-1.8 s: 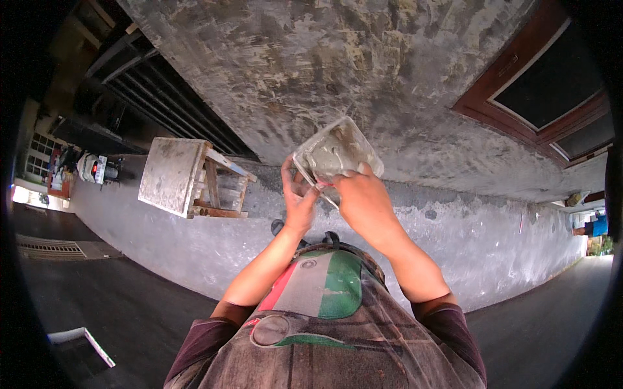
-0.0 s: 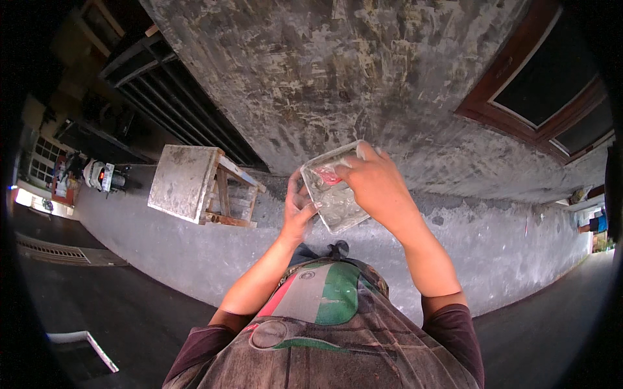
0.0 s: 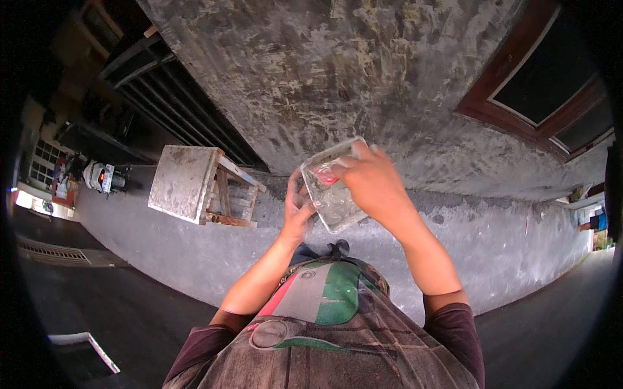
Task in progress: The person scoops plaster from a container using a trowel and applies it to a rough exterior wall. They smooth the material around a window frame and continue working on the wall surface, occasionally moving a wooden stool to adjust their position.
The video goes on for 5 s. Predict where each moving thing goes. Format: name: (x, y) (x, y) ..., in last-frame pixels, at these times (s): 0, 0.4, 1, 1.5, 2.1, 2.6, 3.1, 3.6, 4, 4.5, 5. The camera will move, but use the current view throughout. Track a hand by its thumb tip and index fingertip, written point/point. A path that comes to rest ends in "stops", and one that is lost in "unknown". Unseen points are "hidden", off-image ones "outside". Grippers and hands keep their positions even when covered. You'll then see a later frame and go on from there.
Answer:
square plastic plaster container: (337, 186) (329, 168) (334, 161) (340, 174) (341, 187) (296, 198) (202, 234) (151, 258) (139, 229) (131, 182) (129, 173)
flat red plaster scraper: (328, 175) (326, 189) (342, 189) (362, 165) (359, 182) (300, 192) (191, 243) (135, 249) (125, 226) (116, 192) (116, 167)
left hand: (319, 203)/(304, 167) (310, 189)/(301, 160) (312, 175)/(298, 153) (325, 184)/(303, 158) (323, 197)/(315, 170) (280, 215)/(262, 188) (198, 255)/(183, 240) (149, 273)/(143, 265) (138, 242)/(131, 238) (129, 201)/(128, 198) (123, 182)/(131, 175)
right hand: (349, 184)/(336, 176) (350, 192)/(342, 188) (369, 195)/(353, 185) (377, 176)/(367, 160) (378, 183)/(373, 166) (313, 189)/(304, 170) (196, 236)/(187, 225) (138, 243)/(129, 233) (128, 221)/(122, 216) (118, 188)/(116, 184) (116, 174)/(116, 161)

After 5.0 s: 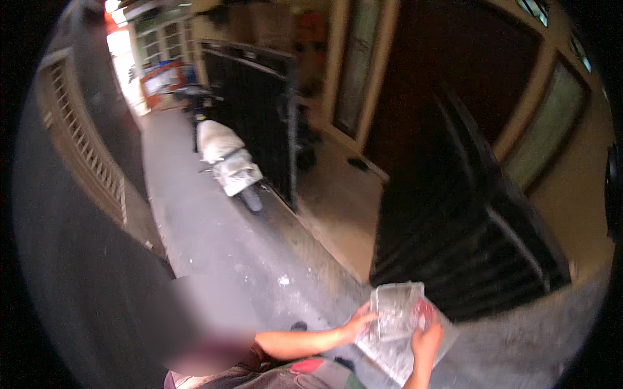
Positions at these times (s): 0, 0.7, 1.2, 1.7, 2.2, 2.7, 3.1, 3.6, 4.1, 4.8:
square plastic plaster container: (397, 310) (428, 331) (445, 348) (449, 363) (443, 371) (450, 374) (457, 369) (451, 388) (446, 387) outside
flat red plaster scraper: (420, 313) (436, 352) outside outside outside outside outside outside outside outside
left hand: (381, 315)/(380, 302) (415, 323)/(417, 317) (438, 333)/(440, 335) (443, 349)/(447, 352) (432, 369)/(435, 365) (438, 370)/(442, 364) (443, 369)/(446, 360) outside/(443, 374) outside/(437, 374) outside/(450, 385)
right hand: (422, 328)/(424, 305) (427, 374)/(438, 359) outside outside outside outside outside outside outside outside

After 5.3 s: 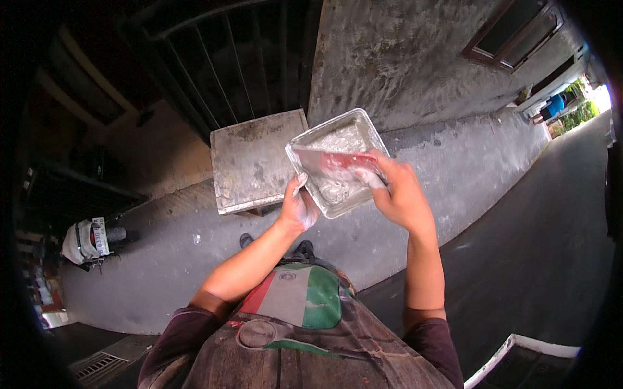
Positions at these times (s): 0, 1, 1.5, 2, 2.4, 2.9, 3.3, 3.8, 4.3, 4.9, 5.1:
square plastic plaster container: (339, 163) (329, 156) (320, 134) (322, 150) (308, 141) (194, 166) (227, 171) (293, 182) (384, 194) (489, 171) (500, 165)
flat red plaster scraper: (341, 167) (349, 145) (332, 134) (310, 133) (300, 126) (210, 159) (235, 167) (287, 184) (379, 185) (483, 165) (495, 160)
plaster-stained wooden stool: (258, 162) (258, 162) (258, 162) (258, 162) (258, 162) (258, 162) (273, 146) (290, 154) (385, 137) (443, 127) (455, 124)
left hand: (305, 176)/(317, 157) (297, 164)/(310, 150) (291, 144)/(305, 130) (286, 140)/(310, 143) (270, 135)/(302, 138) (162, 171)/(185, 160) (161, 151)/(176, 143) (266, 178)/(247, 167) (416, 222)/(374, 212) (506, 181)/(487, 177) (517, 171)/(497, 170)
right hand: (378, 183)/(367, 155) (376, 165)/(368, 136) (343, 154)/(348, 135) (333, 149)/(333, 133) (314, 135)/(324, 115) (332, 156)/(348, 159) (303, 151)/(311, 160) (322, 149)/(328, 154) (411, 135)/(414, 140) (457, 123)/(456, 125) (467, 121)/(464, 125)

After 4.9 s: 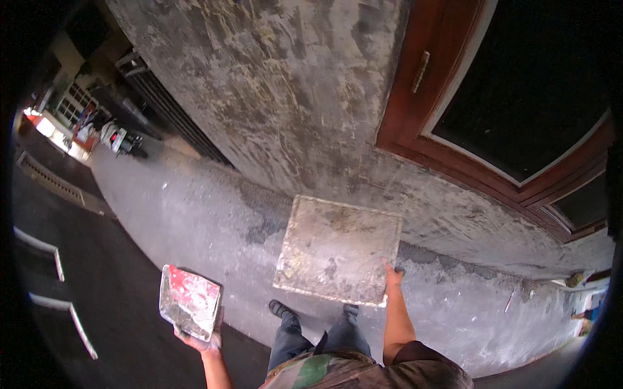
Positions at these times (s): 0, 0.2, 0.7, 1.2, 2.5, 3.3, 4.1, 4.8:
square plastic plaster container: (190, 304) (201, 318) (207, 318) (208, 273) (349, 275) (435, 308) (466, 337) (467, 376)
flat red plaster scraper: (194, 293) (205, 307) (209, 308) (220, 264) (361, 290) (434, 320) (464, 351) outside
plaster-stained wooden stool: (339, 251) (357, 259) (360, 264) (363, 264) (350, 298) (323, 289) (344, 281) (344, 281)
left hand: (173, 325)/(181, 302) (182, 339)/(191, 314) (188, 346)/(197, 315) (178, 289)/(198, 265) (327, 239)/(352, 255) (450, 263)/(445, 282) (484, 294)/(472, 314) (377, 281)/(400, 248)
right hand: (384, 262)/(392, 265) (400, 270)/(405, 272) (403, 274)/(404, 278) (409, 279)/(423, 283) (349, 333)/(347, 348) (356, 324)/(371, 352) (494, 366)/(474, 349) outside

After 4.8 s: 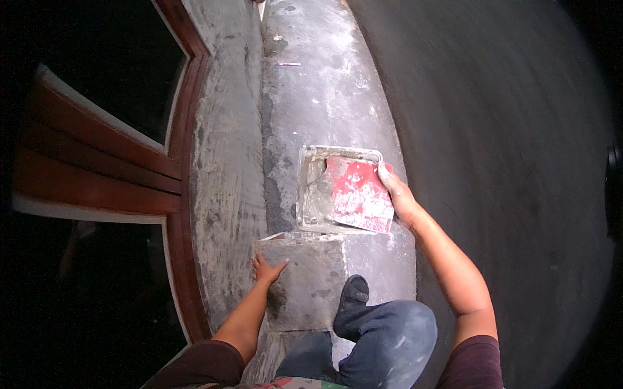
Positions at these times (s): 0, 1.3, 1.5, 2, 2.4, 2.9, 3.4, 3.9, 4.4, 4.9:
square plastic plaster container: (343, 191) (383, 168) (407, 214) (449, 308) hidden hidden hidden hidden hidden hidden
flat red plaster scraper: (359, 194) (393, 177) (417, 221) (496, 314) hidden hidden hidden hidden hidden hidden
left hand: (289, 263)/(256, 250) (283, 276)/(253, 249) (284, 273)/(257, 250) (222, 302)/(284, 291) unknown
right hand: (381, 165)/(365, 165) (422, 171)/(408, 164) (452, 217)/(437, 209) (569, 200)/(504, 200) unknown

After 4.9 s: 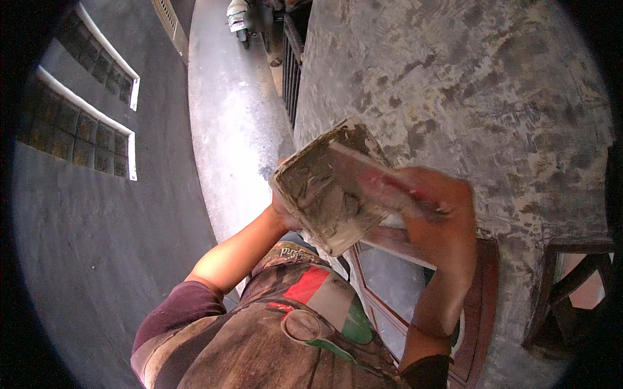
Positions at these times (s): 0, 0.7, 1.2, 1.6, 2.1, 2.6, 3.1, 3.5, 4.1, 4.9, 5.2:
square plastic plaster container: (333, 187) (348, 192) (354, 197) (349, 190) (353, 189) (363, 187) (359, 186) (362, 191) (355, 194) (355, 205) (368, 205)
flat red plaster scraper: (383, 184) (405, 216) (407, 209) (385, 203) (389, 196) (398, 194) (407, 201) (405, 199) (386, 219) (417, 262) (432, 299)
left hand: (305, 164)/(341, 164) (293, 182)/(342, 169) (298, 183)/(348, 170) (298, 178)/(342, 168) (304, 171)/(358, 169) (315, 167)/(364, 162) (311, 172)/(357, 167) (317, 174)/(363, 167) (309, 194)/(342, 170) (343, 208)/(378, 193) (359, 213)/(393, 204)
right hand: (383, 200)/(381, 181) (397, 210)/(398, 205) (397, 218)/(400, 203) (394, 199)/(399, 182) (389, 190)/(394, 178) (406, 186)/(412, 179) (411, 208)/(416, 197) (404, 204)/(415, 191) (399, 201)/(396, 193) (447, 269)/(442, 253) (452, 298)/(456, 280)

